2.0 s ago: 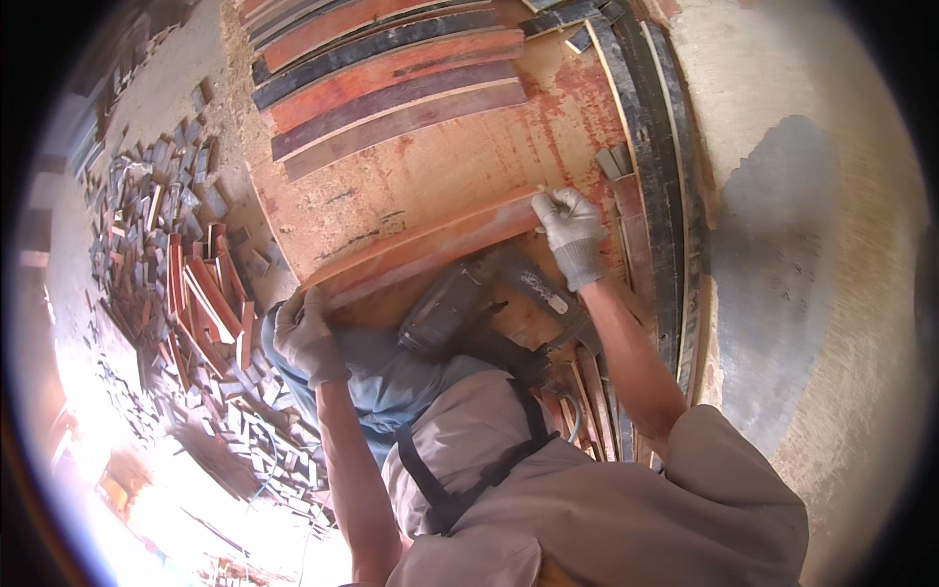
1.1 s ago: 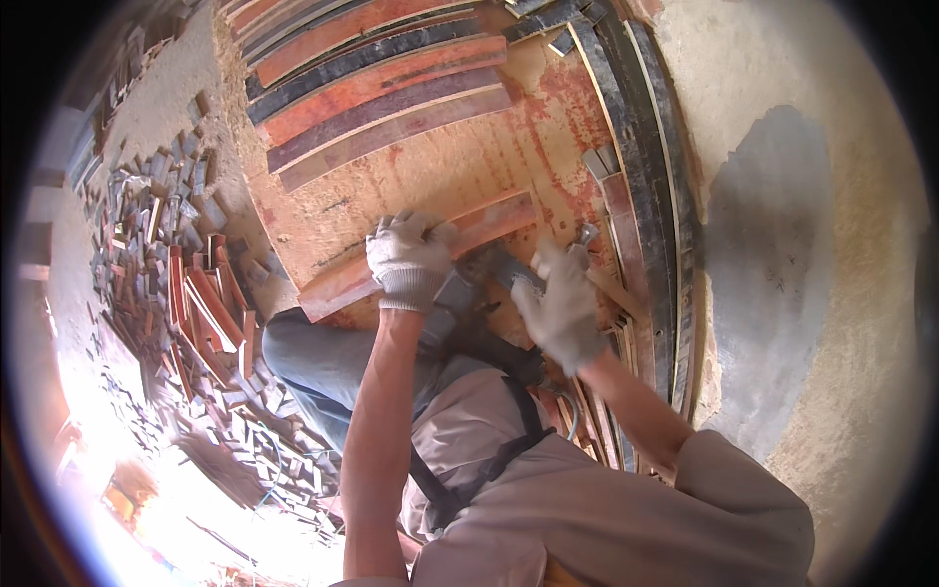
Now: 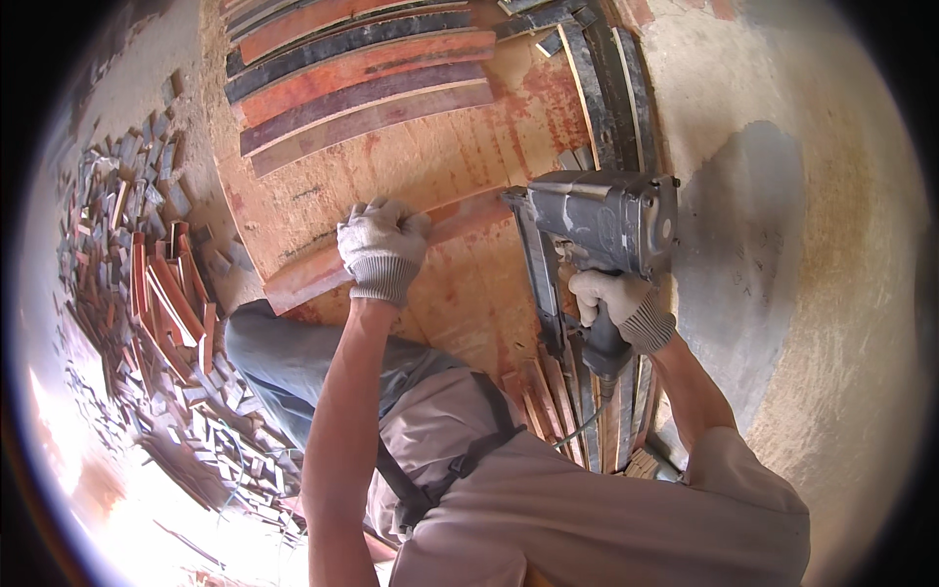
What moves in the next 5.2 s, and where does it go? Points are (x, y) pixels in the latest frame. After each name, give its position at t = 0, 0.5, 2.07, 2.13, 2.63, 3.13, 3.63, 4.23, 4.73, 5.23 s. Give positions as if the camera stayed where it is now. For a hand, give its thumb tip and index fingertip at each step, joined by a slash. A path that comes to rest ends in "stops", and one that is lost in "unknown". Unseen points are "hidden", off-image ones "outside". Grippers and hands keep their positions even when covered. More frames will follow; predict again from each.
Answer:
gray pneumatic nail gun: (590, 242) (584, 243) (549, 292) (547, 293) (531, 298) (497, 313) (475, 313) (477, 294) (455, 267) (462, 255)
pair of orange wooden strips: (396, 247) (392, 246) (443, 227) (448, 226) (460, 216) (458, 213) (454, 212) (154, 265) (169, 210) (169, 210)
left hand: (415, 216)/(409, 221) (414, 217)/(410, 222) (378, 294)/(351, 271) (382, 291)/(362, 273) (390, 278)/(379, 265) (394, 297)/(375, 266) (401, 290)/(381, 271) (157, 372)/(162, 350) (187, 235)/(179, 221) (259, 156)/(240, 149)
right hand: (578, 280)/(585, 304) (573, 284)/(573, 296) (544, 314)/(553, 334) (541, 315)/(548, 334) (525, 316)/(528, 333) (499, 334)/(509, 352) (484, 340)/(492, 352) (481, 316)/(492, 277) (453, 301)/(488, 260) (491, 170)/(511, 140)

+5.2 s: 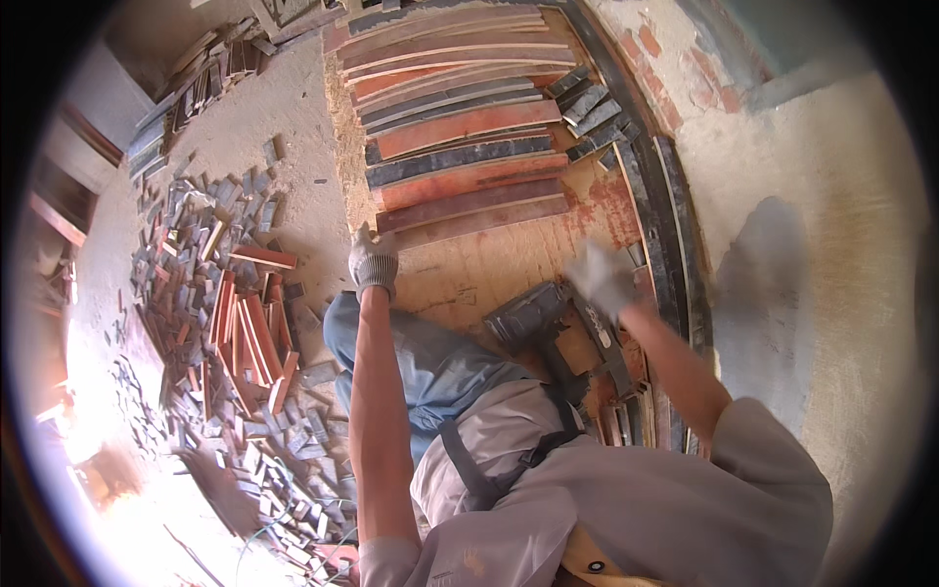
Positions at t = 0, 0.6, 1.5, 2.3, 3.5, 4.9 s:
pair of purple-brown wooden strips: (472, 213) (476, 251) (472, 249) (477, 269) (481, 268) (485, 266)
left hand: (385, 233)/(365, 223) (383, 265)/(373, 269) (374, 271)/(374, 269) (385, 293)/(376, 290) (385, 293)/(373, 290) (505, 255)/(487, 248)
right hand: (568, 263)/(582, 240) (562, 240)/(564, 235) (559, 214)/(561, 203) (567, 241)/(568, 234) (565, 240)/(565, 236) (562, 242)/(563, 240)

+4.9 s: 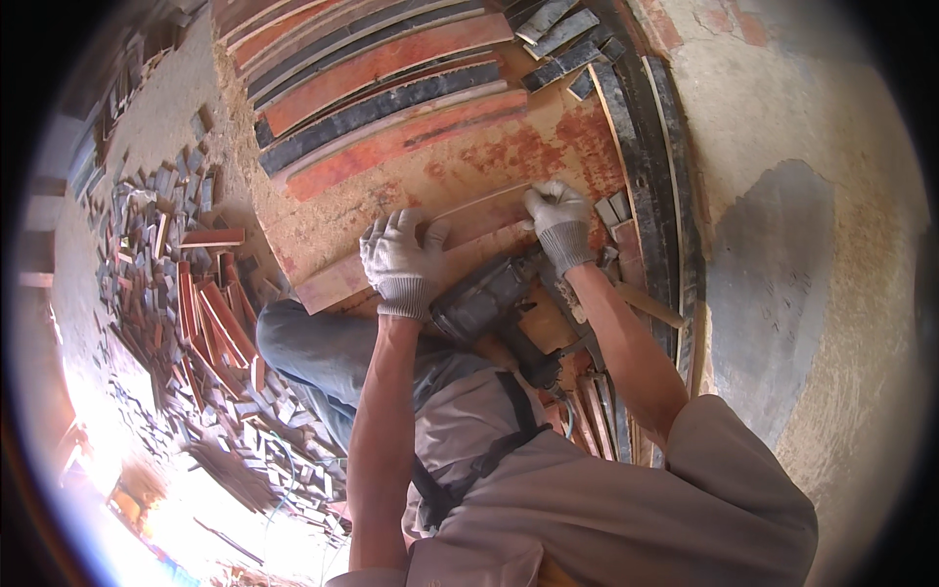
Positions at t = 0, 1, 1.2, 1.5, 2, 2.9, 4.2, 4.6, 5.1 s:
gray pneumatic nail gun: (502, 308) (622, 257) (611, 239) (610, 237) (577, 240) (557, 254) (553, 313) (528, 315) (519, 315)
pair of purple-brown wooden strips: (423, 242) (426, 242) (428, 242) (429, 243) (425, 242) (425, 228) (503, 204) stops
left hand: (446, 227)/(423, 220) (443, 221)/(427, 226) (443, 221)/(427, 226) (442, 219)/(427, 225) (445, 220)/(428, 224) (318, 265)/(307, 292) (438, 285)/(409, 266) (448, 297)/(412, 275) (445, 285)/(418, 268)
right hand: (524, 194)/(525, 190) (610, 301)/(619, 325) (600, 274)/(608, 301) (601, 270)/(607, 292) (576, 278)/(578, 287) (564, 269)/(544, 269) (543, 340)/(547, 357) (521, 345)/(533, 362) (513, 348)/(527, 363)

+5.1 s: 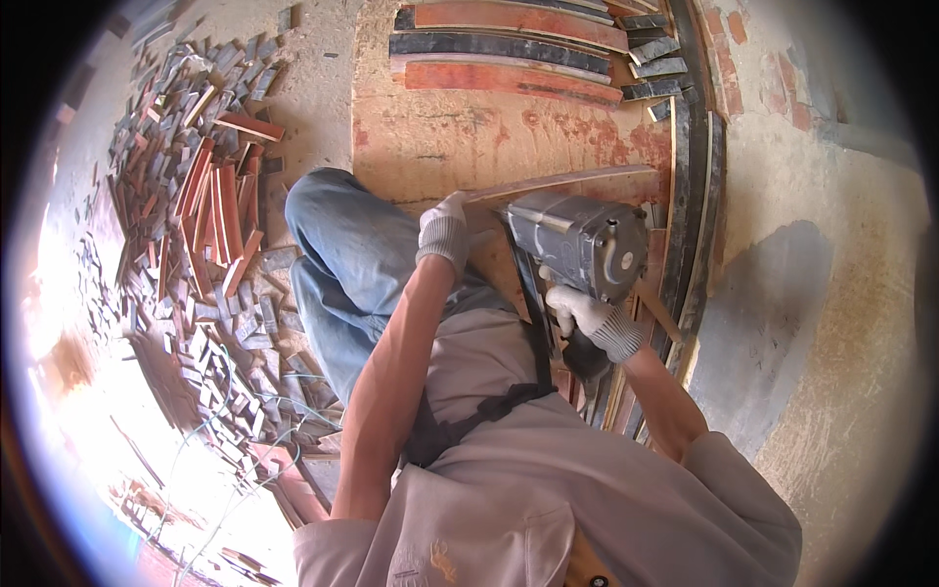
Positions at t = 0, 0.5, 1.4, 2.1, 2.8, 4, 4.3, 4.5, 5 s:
gray pneumatic nail gun: (569, 257) (532, 286) (509, 282) stops
pair of purple-brown wooden strips: (558, 183) (495, 176) (220, 142) stops
pair of orange and pale wooden strips: (512, 76) (512, 76) (484, 101) (489, 140) (515, 180) (492, 183) stops
left hand: (493, 222)/(471, 201) (388, 172)/(396, 175) (374, 139)/(335, 123) (387, 148)/(355, 135) (376, 147)/(373, 155) (377, 175)/(366, 168) stops
right hand: (549, 291)/(554, 313) (525, 315)/(553, 271) (573, 140)/(575, 123) (586, 154)/(584, 153) (616, 192)/(608, 192) (591, 194)/(589, 190) stops

